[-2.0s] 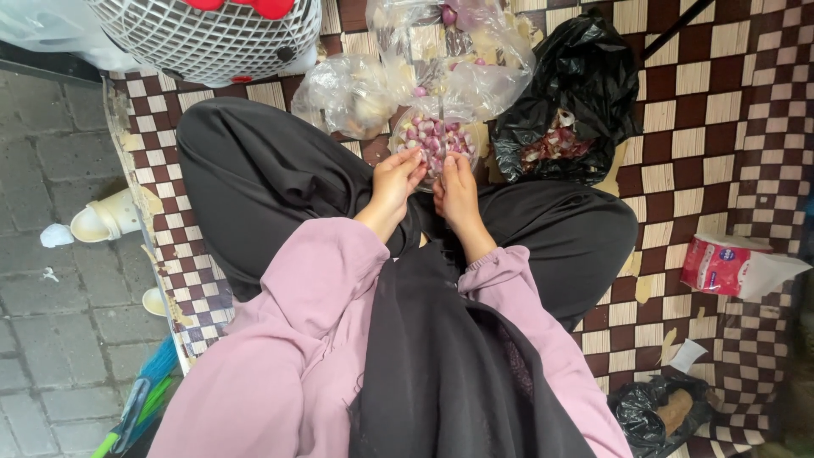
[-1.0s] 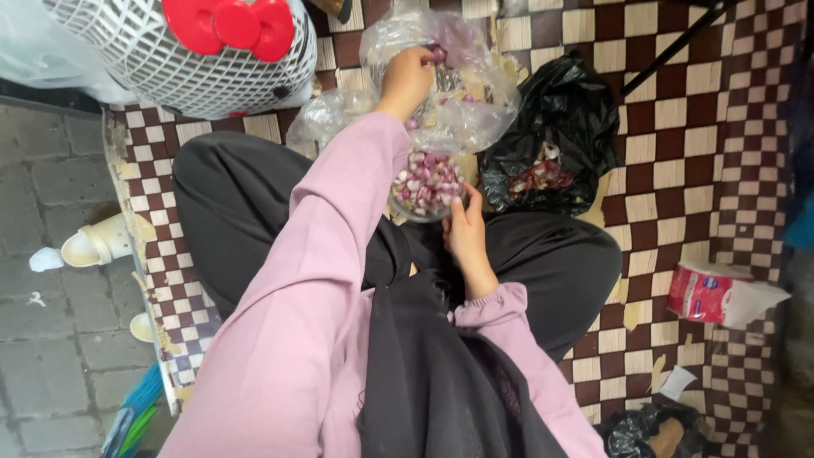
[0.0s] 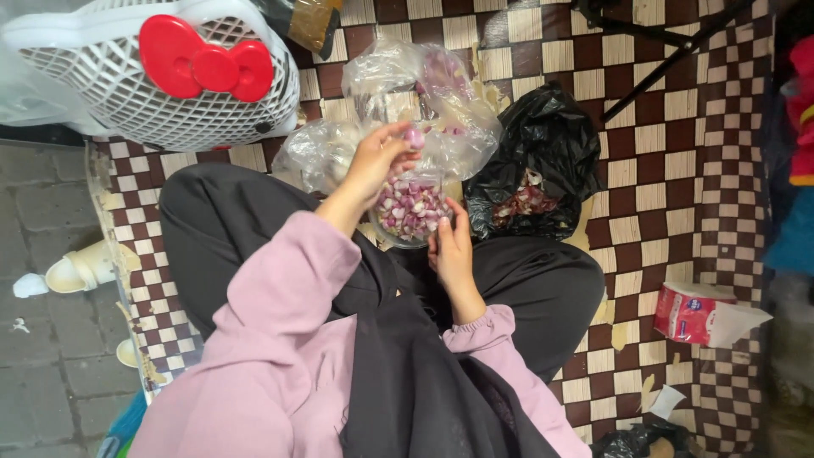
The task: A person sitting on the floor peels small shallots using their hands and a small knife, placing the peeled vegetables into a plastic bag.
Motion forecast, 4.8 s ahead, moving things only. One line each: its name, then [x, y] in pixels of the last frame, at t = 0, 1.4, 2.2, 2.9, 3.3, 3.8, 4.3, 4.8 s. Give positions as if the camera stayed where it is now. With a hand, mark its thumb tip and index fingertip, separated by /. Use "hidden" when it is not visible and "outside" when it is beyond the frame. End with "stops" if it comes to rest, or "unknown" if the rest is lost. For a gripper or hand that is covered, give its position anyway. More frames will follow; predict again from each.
small kitchen knife: [441, 201] [419, 200] [416, 194] [409, 196] [408, 197] [431, 198] [407, 197] [397, 202]
small purple shallot: [415, 137] [404, 211] [401, 204] [405, 213] [408, 212] [389, 202] [401, 205] [400, 207]
left hand: [407, 141]/[405, 123] [406, 220]/[402, 202] [401, 204]/[397, 192] [405, 219]/[401, 206] [404, 212]/[399, 202] [380, 199]/[383, 193] [399, 209]/[397, 197] [402, 209]/[399, 200]
right hand: [448, 219]/[449, 199] [418, 215]/[414, 211] [426, 221]/[418, 203] [418, 219]/[409, 216] [414, 217]/[412, 215] [442, 212]/[430, 211] [421, 225]/[414, 208] [406, 227]/[408, 209]

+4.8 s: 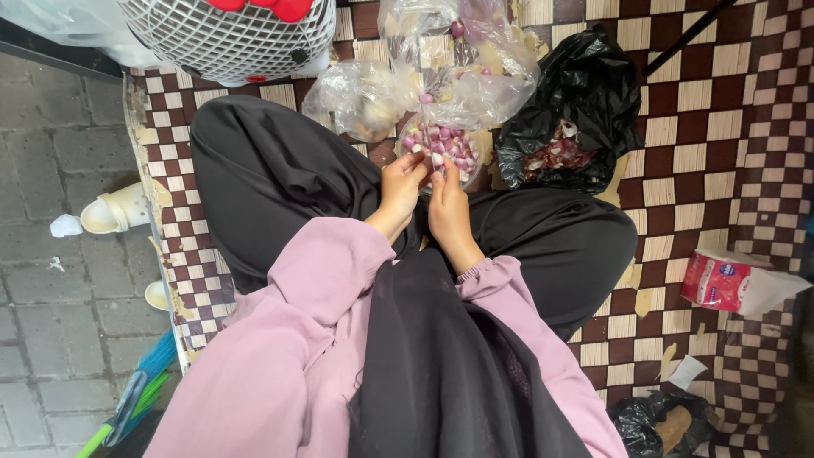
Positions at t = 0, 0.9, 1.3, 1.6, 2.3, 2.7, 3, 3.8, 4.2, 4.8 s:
small kitchen knife: [429, 148] [455, 146] [444, 145] [448, 144] [441, 145] [436, 147] [436, 149] [446, 146] stops
left hand: [431, 159]/[428, 151] [420, 159]/[420, 150] [443, 165]/[438, 158] [439, 164]/[438, 160] [427, 155]/[424, 142] [433, 158]/[430, 149] [433, 161]/[432, 154] [435, 163]/[435, 156] [441, 174]/[438, 160] [444, 173]/[440, 160]
right hand: [438, 173]/[439, 157] [464, 165]/[451, 165] [457, 166]/[444, 165] [458, 165]/[446, 166] [452, 171]/[453, 151] [445, 175]/[439, 156] [442, 172]/[442, 156] [458, 171]/[445, 168] stops

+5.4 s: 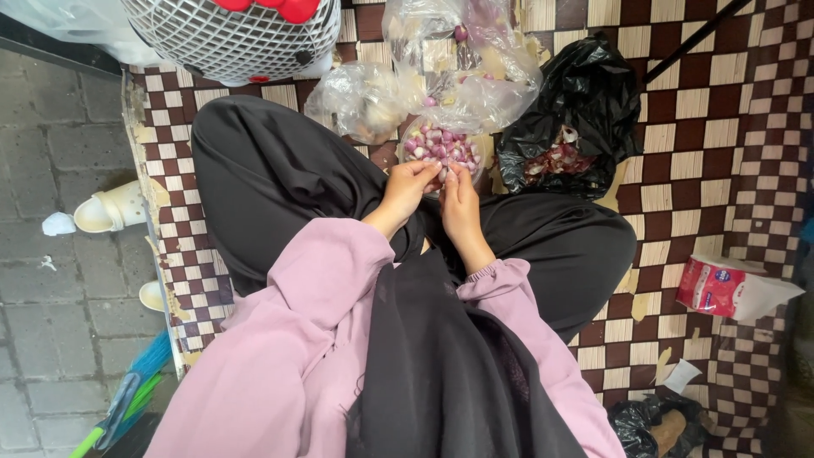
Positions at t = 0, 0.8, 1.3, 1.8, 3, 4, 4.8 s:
small kitchen knife: [446, 150] [473, 155] [505, 147] [502, 136] [461, 148] [447, 150] [448, 145]
small purple shallot: [460, 33] [460, 33] [459, 29] [457, 26] [461, 163] [442, 157] [449, 161]
left hand: [438, 164]/[441, 166] [442, 143]/[442, 123] [464, 42]/[463, 35] [464, 34]/[457, 28] [458, 167]/[459, 160] [444, 160]/[440, 154] [442, 171]/[439, 158]
right hand: [451, 174]/[442, 168] [484, 168]/[489, 145] [513, 165]/[506, 151] [506, 157]/[498, 143] [467, 178]/[464, 161] [460, 173]/[449, 158] [457, 165]/[446, 165]

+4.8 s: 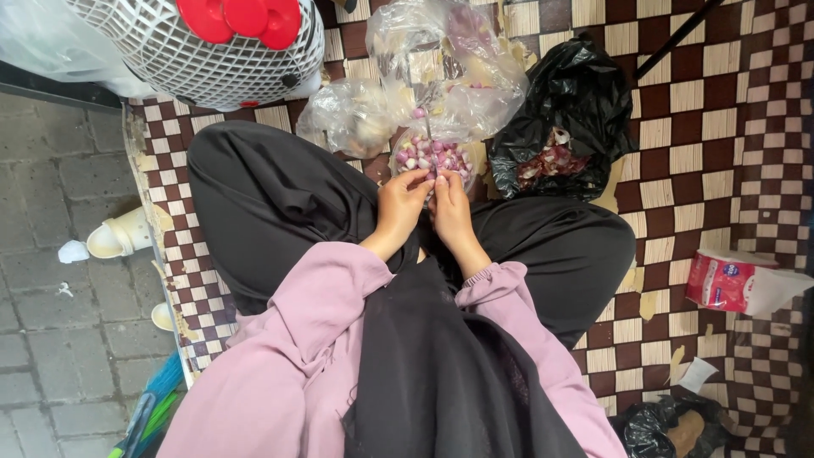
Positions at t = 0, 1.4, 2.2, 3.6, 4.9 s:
small kitchen knife: [432, 158] [445, 156] [424, 160] [451, 160] [469, 151]
left hand: [428, 184]/[424, 171] [418, 164]/[416, 158] [425, 169]/[422, 163] [429, 171]/[421, 160] [424, 107]/[419, 103]
right hand: [442, 177]/[432, 177] [457, 174]/[446, 165] [433, 187]/[432, 169] [462, 179]/[455, 164] [480, 169]/[469, 158]

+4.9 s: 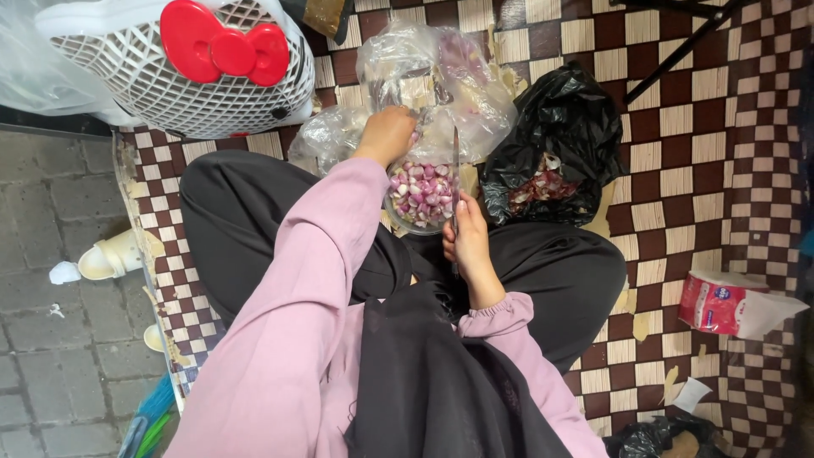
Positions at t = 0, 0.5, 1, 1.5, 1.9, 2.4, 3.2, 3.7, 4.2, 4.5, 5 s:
small kitchen knife: [455, 184] [457, 193] [441, 193] [434, 195] [431, 193] [447, 194] [425, 197] [424, 197] [432, 194] [426, 194] [435, 192]
small purple shallot: [415, 134] [419, 124] [429, 189] [431, 203] [427, 211] [418, 198] [422, 200] [424, 206] [423, 204] [425, 206] [421, 197]
left hand: [412, 134]/[407, 131] [420, 129]/[421, 116] [431, 195]/[431, 188] [429, 211]/[432, 204] [425, 217]/[426, 209] [413, 203]/[416, 196] [420, 205]/[419, 195] [421, 212]/[419, 201] [417, 206]/[418, 198] [423, 209]/[420, 202] [420, 204]/[414, 192]
right hand: [466, 203]/[455, 191] [466, 207]/[458, 191] [451, 219]/[446, 196] [441, 222]/[436, 201] [442, 216]/[430, 211] [458, 208]/[444, 207] [431, 223]/[427, 204] [430, 216]/[427, 208] [443, 210]/[430, 210] [433, 215]/[426, 210] [446, 210]/[437, 200]

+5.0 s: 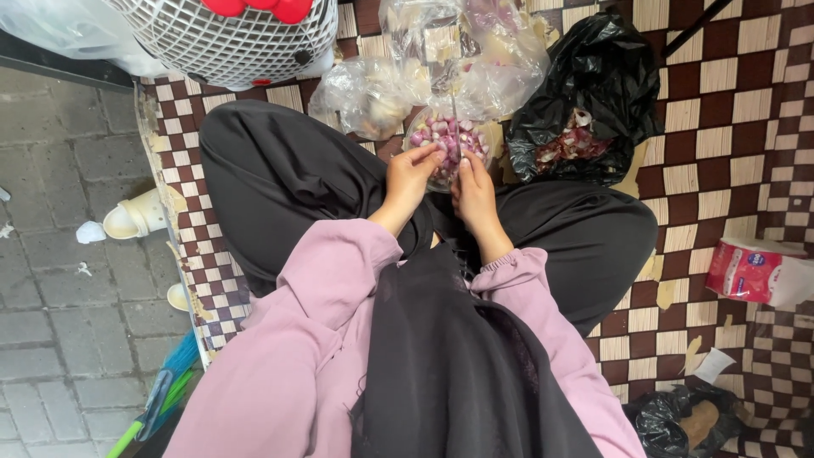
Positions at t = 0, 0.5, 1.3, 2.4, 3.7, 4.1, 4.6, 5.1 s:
small kitchen knife: [457, 142] [479, 140] [511, 127] [476, 136] [448, 138] [458, 140] [456, 145] [474, 127]
small purple shallot: hidden hidden hidden [453, 115] [444, 159] [427, 143] hidden hidden
left hand: [440, 155]/[435, 144] [450, 118]/[456, 91] [474, 62]/[477, 67] [446, 109]/[450, 104] [442, 164]/[444, 155] [431, 151]/[429, 136] [413, 113]/[422, 100] [425, 102]/[429, 106]
right hand: [468, 161]/[458, 152] [487, 156]/[488, 134] [516, 147]/[507, 131] [485, 159]/[478, 140] [460, 164]/[447, 159] [468, 159]/[461, 143] [465, 162]/[469, 158] [481, 153]/[481, 136]

